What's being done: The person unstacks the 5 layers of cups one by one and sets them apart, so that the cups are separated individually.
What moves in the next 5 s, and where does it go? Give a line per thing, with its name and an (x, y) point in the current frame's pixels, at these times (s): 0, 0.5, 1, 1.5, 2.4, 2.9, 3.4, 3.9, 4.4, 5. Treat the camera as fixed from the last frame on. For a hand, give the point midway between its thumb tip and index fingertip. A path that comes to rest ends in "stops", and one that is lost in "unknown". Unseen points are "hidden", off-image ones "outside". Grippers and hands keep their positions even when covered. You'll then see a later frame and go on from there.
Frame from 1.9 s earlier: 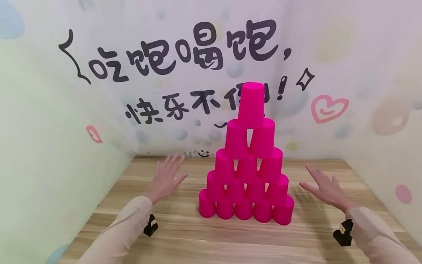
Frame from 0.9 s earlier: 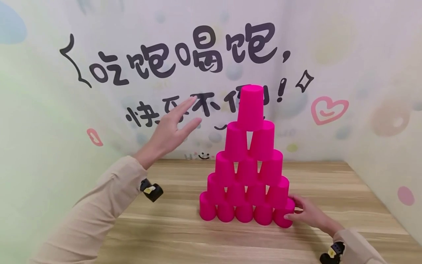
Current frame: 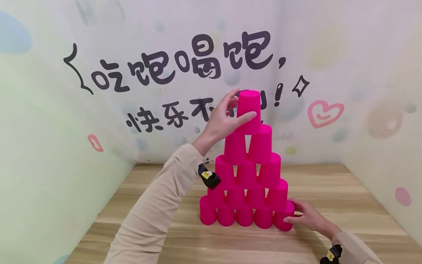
pink plastic cup: (249, 112) (248, 112) (229, 101) (176, 111) (146, 172) (150, 184) (150, 184) (150, 180) stops
left hand: (244, 100) (248, 108) (230, 95) (178, 107) (145, 169) (148, 183) (147, 184) (152, 153) (209, 130) (235, 139)

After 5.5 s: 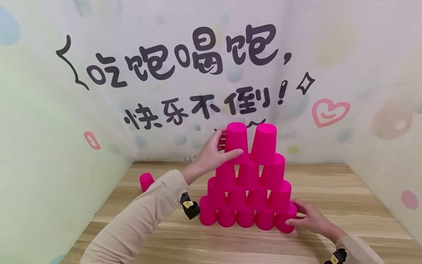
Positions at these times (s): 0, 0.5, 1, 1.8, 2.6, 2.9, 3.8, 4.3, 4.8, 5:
pink plastic cup: (237, 143) (203, 128) (169, 145) (163, 180) (165, 184) (164, 184) (160, 181) stops
left hand: (236, 140) (204, 125) (169, 142) (161, 177) (163, 184) (162, 180) (170, 149) (229, 125) (263, 135) (266, 139)

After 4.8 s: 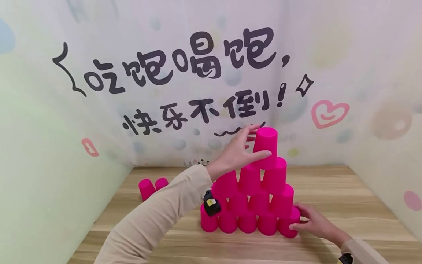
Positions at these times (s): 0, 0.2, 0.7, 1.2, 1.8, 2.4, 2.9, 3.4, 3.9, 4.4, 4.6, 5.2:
pink plastic cup: (265, 148) (265, 148) (265, 148) (229, 128) (182, 144) (178, 180) (180, 188) (179, 188) (178, 187) (178, 188) (178, 188) (177, 191)
left hand: (264, 139) (266, 142) (265, 142) (228, 121) (181, 138) (178, 176) (178, 184) (177, 184) (176, 182) (176, 180) (176, 178) (205, 152)

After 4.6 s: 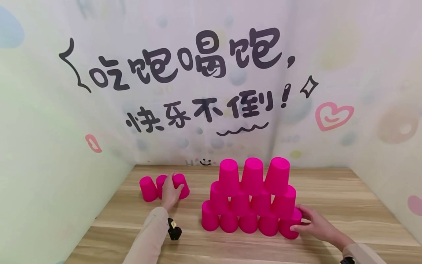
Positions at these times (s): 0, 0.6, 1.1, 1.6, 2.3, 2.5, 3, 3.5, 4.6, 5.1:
pink plastic cup: (229, 177) (229, 177) (230, 178) (224, 169) (196, 175) (197, 183) (198, 187) stops
left hand: (178, 177) (208, 151) (229, 168) (222, 162) (195, 169) (196, 177) (198, 182) (196, 181) (197, 165) (233, 154)

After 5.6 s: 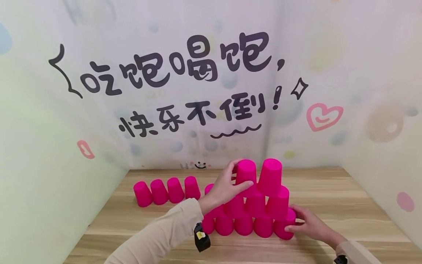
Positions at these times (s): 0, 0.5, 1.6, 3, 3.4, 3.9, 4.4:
pink plastic cup: (246, 177) (231, 167) (132, 196) (131, 206) stops
left hand: (246, 171) (231, 160) (133, 190) (149, 166) (219, 151) (274, 166) (272, 168)

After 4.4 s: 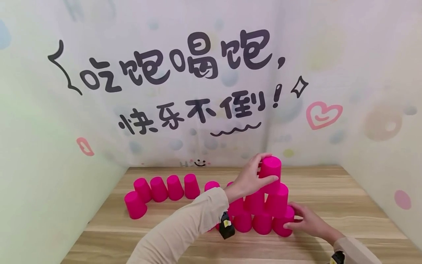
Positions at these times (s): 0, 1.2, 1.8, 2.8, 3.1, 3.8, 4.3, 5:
pink plastic cup: (270, 175) (168, 167) (153, 199) stops
pink plastic cup: (212, 187) (212, 187) (212, 187) (212, 187) (212, 187) (212, 197) (210, 195) (172, 196)
left hand: (272, 166) (169, 158) (153, 189) (151, 189) (165, 170) (215, 187) (211, 185) (174, 188)

